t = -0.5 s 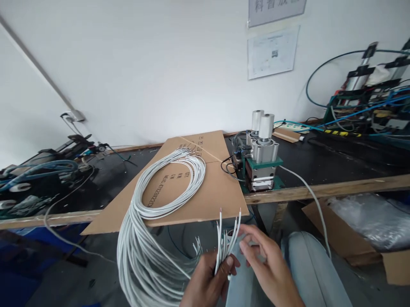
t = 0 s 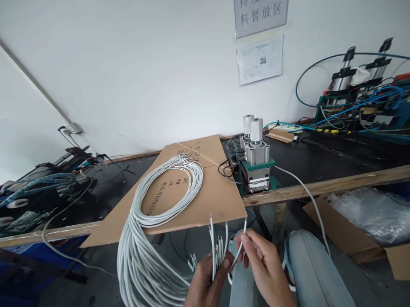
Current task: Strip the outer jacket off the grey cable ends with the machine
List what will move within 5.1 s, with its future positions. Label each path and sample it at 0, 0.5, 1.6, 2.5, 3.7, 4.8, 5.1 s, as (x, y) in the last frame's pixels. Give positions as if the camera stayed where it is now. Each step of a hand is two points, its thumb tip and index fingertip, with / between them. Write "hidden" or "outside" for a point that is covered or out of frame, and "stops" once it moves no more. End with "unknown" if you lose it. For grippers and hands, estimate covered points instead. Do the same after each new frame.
bundle of grey cables: (218, 252) (210, 253) (218, 264) (216, 264) (222, 265) (215, 264) (223, 266)
grey cable: (240, 247) (236, 298) outside outside outside (234, 302) (240, 303)
left hand: (231, 260)/(236, 266) (229, 256)/(232, 266) (237, 275)/(239, 288) (234, 270)/(236, 279) (235, 281)/(232, 289) (230, 268)/(229, 283) (232, 267)/(235, 284)
right hand: (242, 235)/(239, 253) (233, 279)/(231, 306) (236, 283)/outside (239, 283)/outside (235, 286)/outside (231, 269)/(232, 296) (237, 263)/(240, 287)

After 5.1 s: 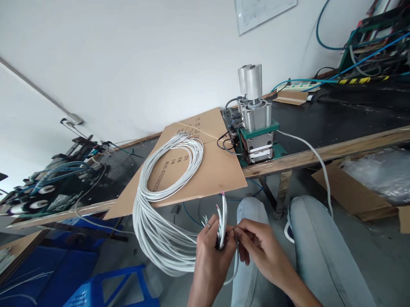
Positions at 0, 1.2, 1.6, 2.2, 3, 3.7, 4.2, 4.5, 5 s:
bundle of grey cables: (222, 230) (215, 229) (214, 230) (213, 229) (215, 227) (211, 226) (231, 205) (231, 191) (234, 185)
grey cable: (237, 259) (233, 256) (231, 256) (229, 253) (230, 251) (230, 251) (253, 224) (254, 213) (252, 207)
left hand: (230, 231)/(234, 245) (230, 228)/(226, 243) (228, 227)/(224, 242) (228, 226)/(224, 240) (231, 225)/(225, 237) (225, 224)/(223, 233) (246, 205)/(245, 211) (249, 194)/(249, 201) (248, 184)/(243, 194)
right hand: (235, 228)/(238, 247) (232, 228)/(232, 247) (232, 230)/(231, 248) (232, 229)/(230, 245) (232, 226)/(230, 245) (228, 229)/(228, 238) (253, 209)/(248, 215) (254, 199)/(249, 208) (251, 192)/(246, 203)

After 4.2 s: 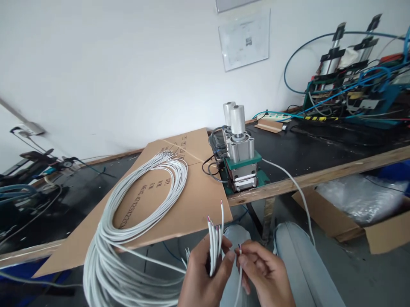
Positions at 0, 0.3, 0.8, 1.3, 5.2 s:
bundle of grey cables: (215, 247) (215, 229) (219, 220) (217, 224) hidden
grey cable: (240, 275) (241, 259) (239, 250) (234, 249) hidden
left hand: (232, 248)/(231, 254) (235, 232)/(235, 240) (234, 221)/(229, 231) (228, 223)/(228, 231) unknown
right hand: (241, 254)/(235, 259) (241, 240)/(235, 249) (237, 231)/(232, 242) (235, 231)/(229, 239) unknown

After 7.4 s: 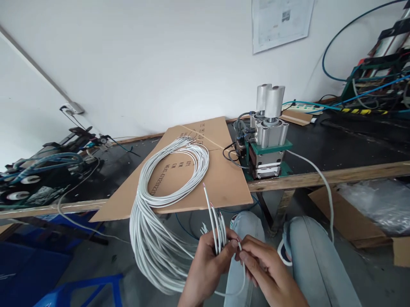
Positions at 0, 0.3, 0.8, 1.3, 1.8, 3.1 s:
bundle of grey cables: (219, 234) (220, 237) (224, 241) (228, 242) (233, 242) (235, 241)
grey cable: (244, 268) (248, 275) (249, 279) (253, 284) (256, 283) (254, 279)
left hand: (240, 238)/(237, 248) (241, 242)/(237, 253) (240, 248)/(238, 262) (244, 250)/(241, 260) (250, 246)/(243, 258) (252, 240)/(245, 254)
right hand: (240, 251)/(247, 275) (243, 255)/(245, 277) (245, 253)/(250, 274) (248, 250)/(257, 272) (249, 250)/(258, 276) (249, 245)/(254, 272)

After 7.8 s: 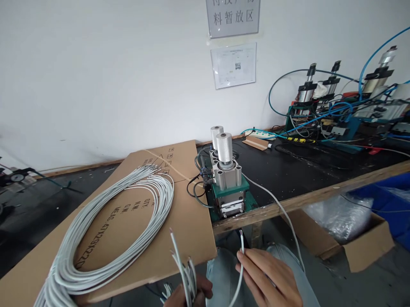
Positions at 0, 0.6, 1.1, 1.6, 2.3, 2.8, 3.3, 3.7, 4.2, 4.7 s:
bundle of grey cables: hidden outside (193, 301) (200, 303) outside outside outside outside outside outside
grey cable: (242, 268) (214, 301) hidden hidden hidden hidden hidden hidden hidden hidden
grey cable: hidden hidden hidden (206, 298) outside outside outside outside outside outside
right hand: (249, 270)/(236, 259) (223, 289)/(208, 279) (214, 301)/(206, 290) (207, 299)/outside outside outside outside outside outside outside

